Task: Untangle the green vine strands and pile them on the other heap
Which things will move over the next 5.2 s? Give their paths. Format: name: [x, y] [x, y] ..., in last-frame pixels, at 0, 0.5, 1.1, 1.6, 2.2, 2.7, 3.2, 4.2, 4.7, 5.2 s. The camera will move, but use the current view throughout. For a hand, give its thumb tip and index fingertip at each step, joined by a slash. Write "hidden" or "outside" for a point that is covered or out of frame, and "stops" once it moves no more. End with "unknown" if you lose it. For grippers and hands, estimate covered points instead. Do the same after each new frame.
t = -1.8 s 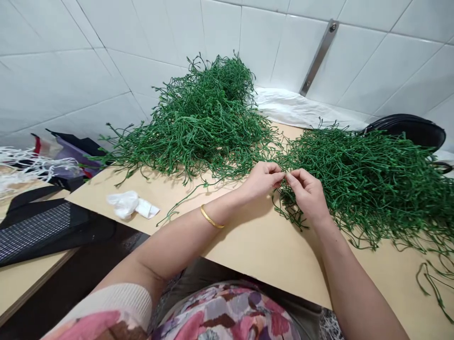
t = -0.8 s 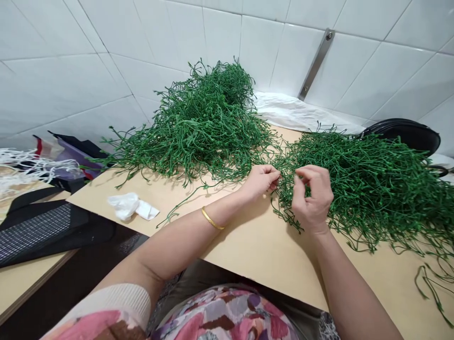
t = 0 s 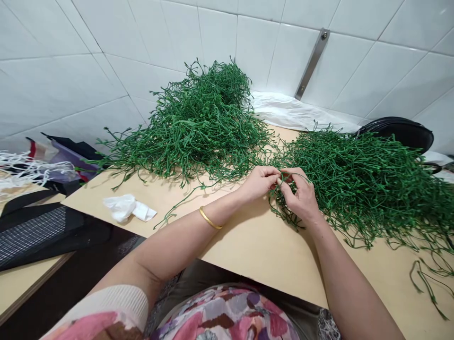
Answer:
green vine strand: [281, 177] [283, 175] [282, 177] [285, 177] [289, 179] [287, 181] [286, 171] [278, 174] [285, 177] [280, 167]
left hand: [282, 180]/[283, 184] [285, 178]/[289, 175] [283, 176]/[277, 178] [283, 182]/[278, 182] [290, 183]/[283, 185] [284, 177]/[277, 177] [283, 168]/[279, 172] [286, 180]/[275, 180] [290, 180]/[282, 182] [276, 162]/[272, 163]
right hand: [283, 182]/[280, 174] [292, 177]/[285, 173] [284, 179]/[282, 173] [289, 175]/[287, 176] [290, 174]/[292, 181] [312, 165]/[314, 174] [300, 173]/[296, 175] [282, 176]/[279, 175] [289, 173]/[287, 182] [310, 165]/[312, 168]

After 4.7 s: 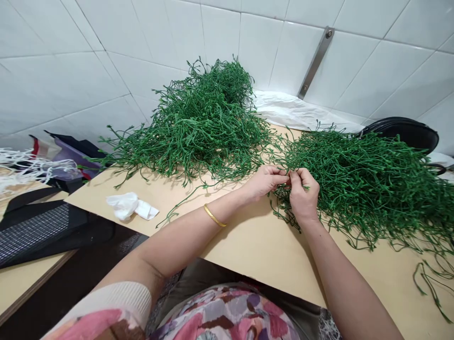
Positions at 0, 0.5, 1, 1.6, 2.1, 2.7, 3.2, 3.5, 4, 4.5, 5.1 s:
green vine strand: [288, 177] [282, 167] [272, 164] [288, 93] [269, 160] hidden hidden hidden hidden hidden hidden
left hand: [293, 180]/[285, 182] [279, 161]/[275, 163] [265, 149]/[266, 157] [278, 52]/[284, 70] [276, 165]/[263, 170] [274, 161]/[263, 171] [270, 165]/[261, 173] [273, 174]/[262, 180] [275, 168]/[271, 165] [278, 168]/[281, 167] [283, 179]/[284, 183]
right hand: [292, 173]/[290, 182] [313, 165]/[315, 168] [292, 180]/[287, 181] [286, 183]/[288, 180] [295, 182]/[292, 184] [301, 184]/[301, 189] [312, 171]/[308, 166] [297, 180]/[296, 168] [301, 181]/[299, 179] [294, 181]/[291, 185] [293, 183]/[288, 180]

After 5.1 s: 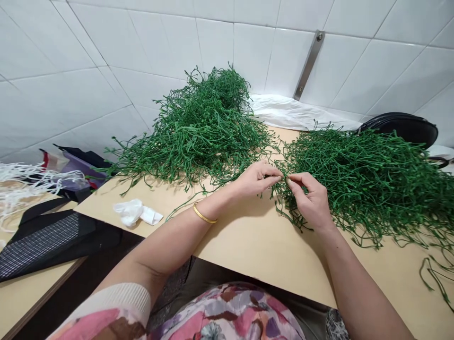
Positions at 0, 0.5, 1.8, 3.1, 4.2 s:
left hand: [281, 179]/[283, 183] [282, 185]/[277, 193] [274, 175]/[278, 173] [275, 176]/[281, 175] [274, 175]/[275, 177]
right hand: [292, 183]/[287, 180] [288, 189]/[281, 187] [301, 179]/[298, 187] [283, 175]/[279, 174] [282, 184]/[279, 176]

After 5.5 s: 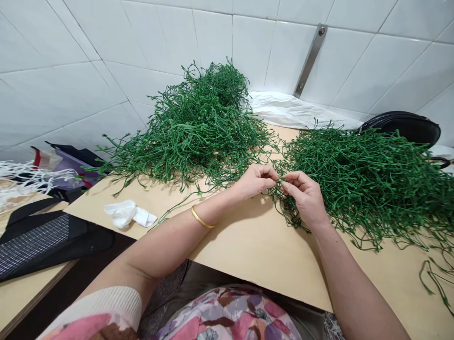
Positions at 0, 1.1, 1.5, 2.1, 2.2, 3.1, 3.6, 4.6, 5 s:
green vine strand: [279, 182] [281, 186] [281, 186] [283, 188] [288, 189] [279, 172] [278, 184] stops
left hand: [276, 186]/[278, 184] [280, 189]/[279, 188] [277, 187]/[278, 188] [287, 188]/[283, 191] [292, 193]/[286, 194] [279, 175]/[270, 175] [276, 186]/[276, 183] [279, 184]/[277, 184] [271, 186]/[275, 182]
right hand: [283, 184]/[285, 181] [286, 189]/[286, 186] [284, 187]/[287, 184] [289, 184]/[291, 188] [295, 187]/[296, 190] [297, 177]/[292, 172] [283, 185]/[279, 186] [280, 188]/[274, 178] [281, 189]/[273, 180]

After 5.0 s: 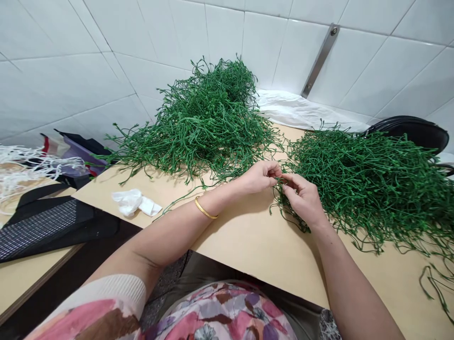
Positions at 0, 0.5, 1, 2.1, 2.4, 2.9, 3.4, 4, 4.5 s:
green vine strand: [279, 181] [280, 181] [284, 179] [269, 176] [276, 157] [281, 166] [287, 175] stops
left hand: [275, 183]/[279, 179] [278, 185]/[276, 184] [282, 178]/[283, 181] [267, 171]/[267, 171] [278, 146]/[276, 142] [281, 161]/[278, 155] [286, 168]/[283, 166] [286, 180]/[286, 178] [287, 176]/[285, 173]
right hand: [284, 186]/[277, 177] [285, 185]/[277, 177] [287, 182]/[286, 183] [275, 192]/[271, 184] [284, 185]/[282, 180] [295, 179]/[289, 175] [294, 179]/[290, 178] [297, 184]/[289, 177] [295, 180]/[295, 173]

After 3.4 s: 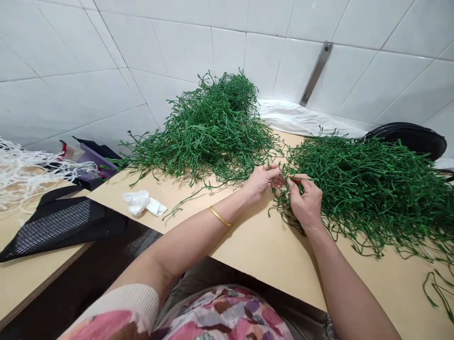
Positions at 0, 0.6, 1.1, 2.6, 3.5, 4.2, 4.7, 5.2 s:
green vine strand: [284, 178] [284, 179] [287, 178] [286, 182] [290, 184] [289, 182] [294, 180] [286, 182]
left hand: [283, 171]/[281, 170] [284, 183]/[283, 181] [285, 179]/[283, 176] [285, 182]/[281, 180] [290, 184]/[287, 183] [292, 183]/[284, 182] [290, 183]/[286, 180] [291, 181]/[286, 185]
right hand: [291, 182]/[287, 182] [294, 187]/[286, 180] [292, 183]/[292, 176] [287, 181]/[286, 178] [293, 179]/[298, 181] [293, 179]/[293, 186] [298, 177]/[299, 182] [290, 179]/[293, 183]

